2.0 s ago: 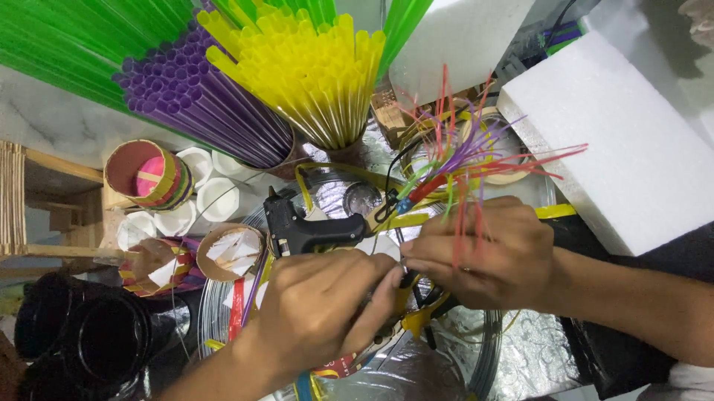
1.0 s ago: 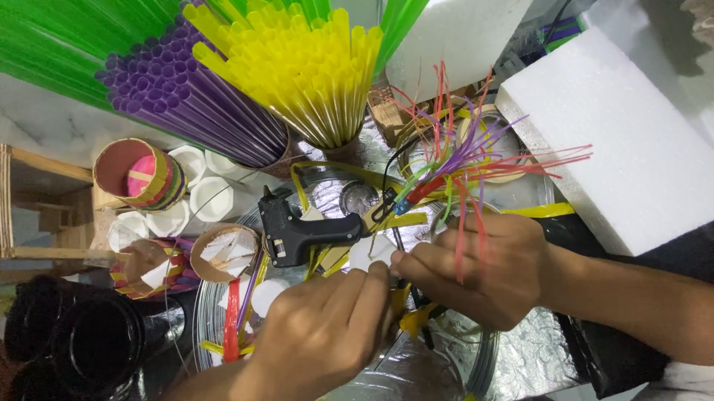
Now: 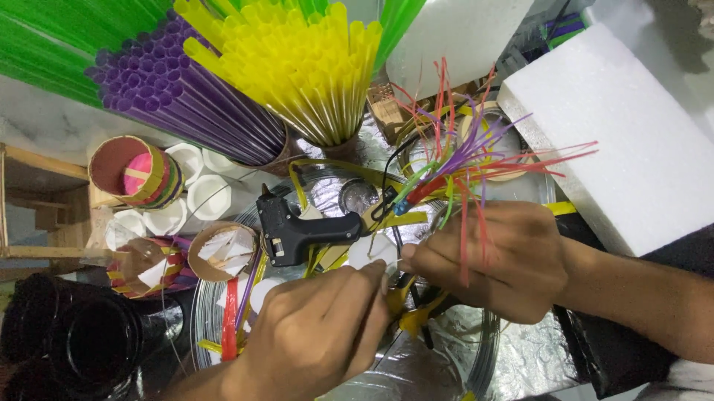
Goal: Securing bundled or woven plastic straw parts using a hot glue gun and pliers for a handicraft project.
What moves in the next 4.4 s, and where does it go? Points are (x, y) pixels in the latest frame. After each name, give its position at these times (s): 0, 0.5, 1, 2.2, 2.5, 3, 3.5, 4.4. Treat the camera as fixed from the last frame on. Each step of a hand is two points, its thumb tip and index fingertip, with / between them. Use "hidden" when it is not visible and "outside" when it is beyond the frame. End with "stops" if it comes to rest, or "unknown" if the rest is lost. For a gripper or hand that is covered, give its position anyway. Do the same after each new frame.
multicolored shredded straw flower on wire stem: (455, 167) (455, 167) (455, 167) (454, 175) (453, 179) (456, 184) (458, 163) (458, 163)
short thin wire piece: (394, 265) (397, 278) (403, 276) (391, 226) (388, 226) (389, 227) hidden hidden
left hand: (385, 282)/(382, 273) (387, 291)/(384, 287) (390, 295)/(392, 291) (381, 240)/(378, 225) (383, 232)/(375, 229) (386, 227)/(374, 234) (387, 336)/(373, 298) (201, 343)/(202, 326)
right hand: (437, 277)/(407, 254) (431, 284)/(409, 263) (435, 284)/(410, 269) (408, 225)/(414, 221) (403, 230)/(412, 221) (404, 227)/(414, 222) (418, 340)/(423, 327) (291, 300)/(274, 269)

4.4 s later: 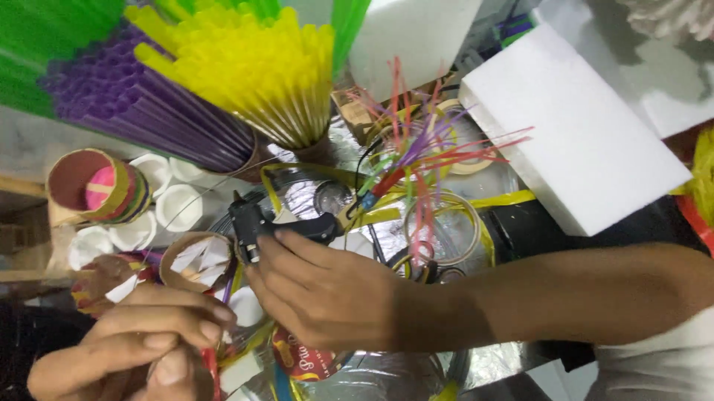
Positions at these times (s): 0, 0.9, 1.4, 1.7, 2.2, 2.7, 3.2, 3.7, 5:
black hot glue gun: (268, 228) (249, 291) (354, 345) (348, 344) (630, 82) outside (643, 139) (411, 289) (435, 235)
cup of yellow and green straws: (257, 72) (257, 72) (257, 72) (257, 72) (257, 72) (257, 72) (257, 72) (257, 72) (392, 57)
left hand: (177, 350)/(178, 333) (103, 316)/(87, 301) (279, 272)/(271, 263) (281, 263)/(277, 258) (354, 290)/(346, 283) (359, 283)/(359, 273) (296, 277)/(296, 271) (304, 286)/(305, 275) (321, 194)/(315, 181)
right hand: (269, 301)/(251, 272) (267, 303)/(268, 300) (355, 304)/(324, 296) (333, 298)/(325, 293) (538, 137)/(511, 106) (487, 91)/(457, 56) (530, 131)/(537, 121) (396, 283)/(407, 278) (415, 241)/(394, 213)

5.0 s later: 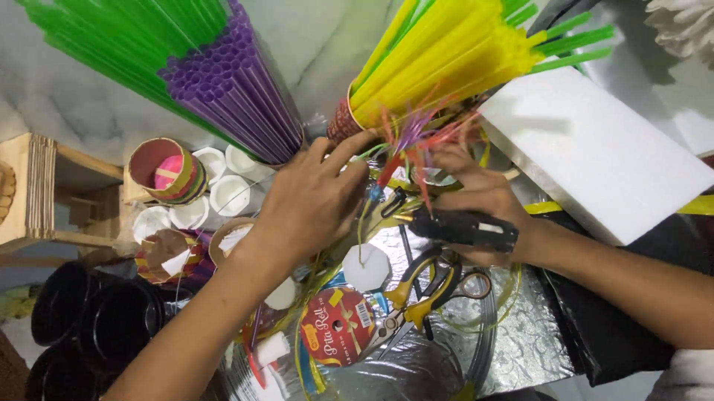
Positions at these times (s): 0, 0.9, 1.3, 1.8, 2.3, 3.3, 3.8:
black hot glue gun: (463, 229) (441, 238) (437, 239) (422, 232) (424, 225) (422, 238) (427, 240)
cup of yellow and green straws: (435, 65) (323, 68) (312, 62) (322, 88) stops
left hand: (357, 189)/(354, 176) (325, 153)/(330, 154) (336, 158)/(333, 156) (328, 203)/(331, 199) (343, 212)/(351, 204) (353, 220)/(352, 205) (357, 222)/(352, 204)
right hand: (444, 234)/(425, 210) (433, 251)/(412, 219) (413, 236)/(414, 224) (406, 227)/(419, 215) (412, 224)/(427, 221) (411, 214)/(396, 207) (429, 188)/(404, 187)

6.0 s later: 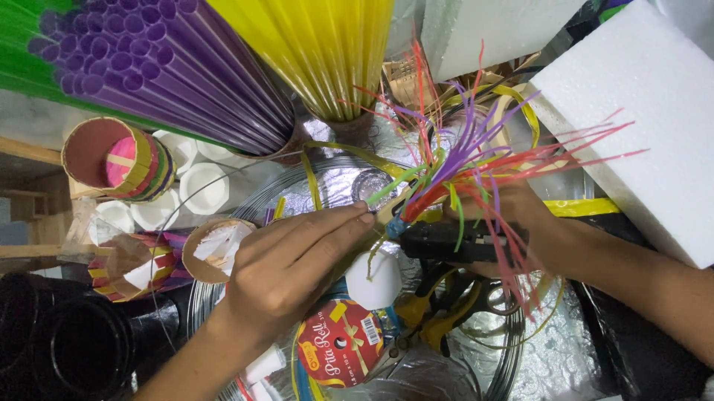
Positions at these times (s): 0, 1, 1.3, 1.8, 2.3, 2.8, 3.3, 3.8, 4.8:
right hand: (472, 238)/(462, 212) (464, 258)/(454, 222) (468, 261)/(453, 217) (472, 260)/(458, 216) (474, 256)/(459, 211) (470, 263)/(455, 219) (458, 263)/(447, 231) (468, 246)/(448, 208) (467, 229)/(443, 196)

